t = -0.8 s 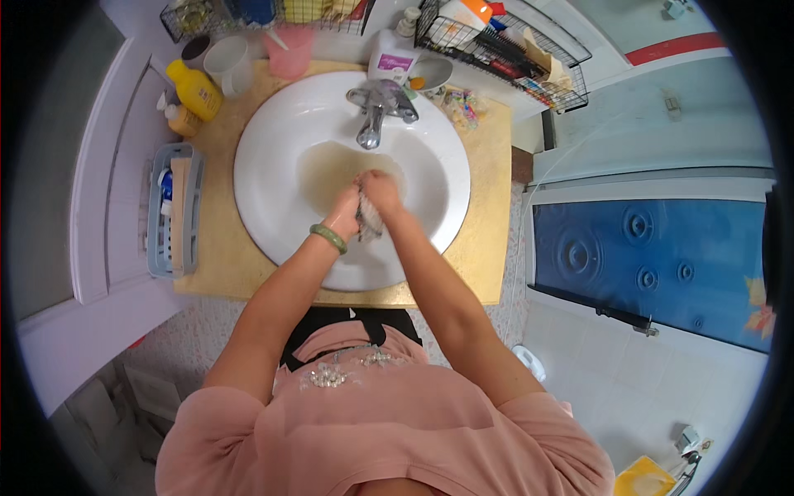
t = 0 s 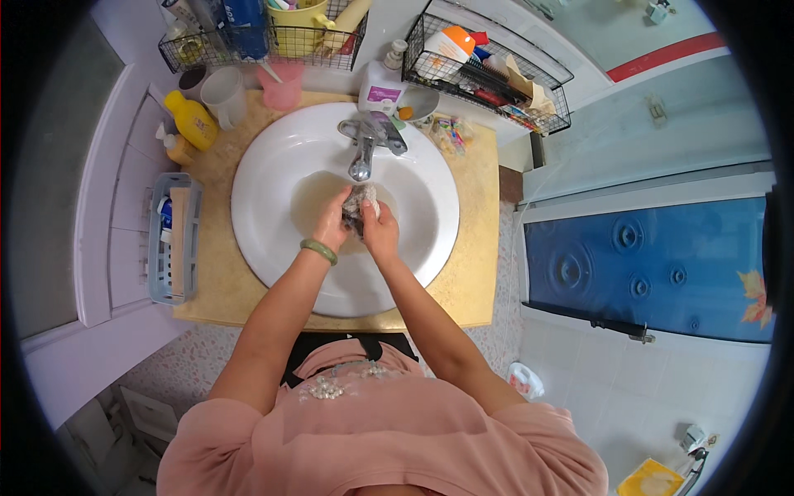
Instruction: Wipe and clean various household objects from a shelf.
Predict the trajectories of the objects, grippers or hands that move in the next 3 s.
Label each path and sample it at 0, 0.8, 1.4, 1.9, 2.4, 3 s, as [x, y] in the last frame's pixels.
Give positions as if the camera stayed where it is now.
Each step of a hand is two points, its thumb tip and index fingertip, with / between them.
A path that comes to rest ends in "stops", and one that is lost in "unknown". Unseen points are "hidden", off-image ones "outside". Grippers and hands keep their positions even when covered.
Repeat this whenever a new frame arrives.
gray and white cleaning cloth: [360, 205] [343, 205] [368, 217] [356, 218] [362, 212] [342, 226]
pale green soap bar: hidden hidden [379, 212] [376, 217] [414, 174] [450, 134]
left hand: [340, 185]/[354, 190] [348, 205]/[356, 200] [356, 223]/[358, 197] [358, 220]/[355, 204] [351, 216]/[351, 192] [336, 218]/[337, 202]
right hand: [358, 207]/[362, 208] [352, 215]/[358, 213] [392, 207]/[377, 211] [368, 216]/[379, 207] [382, 216]/[376, 212] [443, 145]/[446, 141]

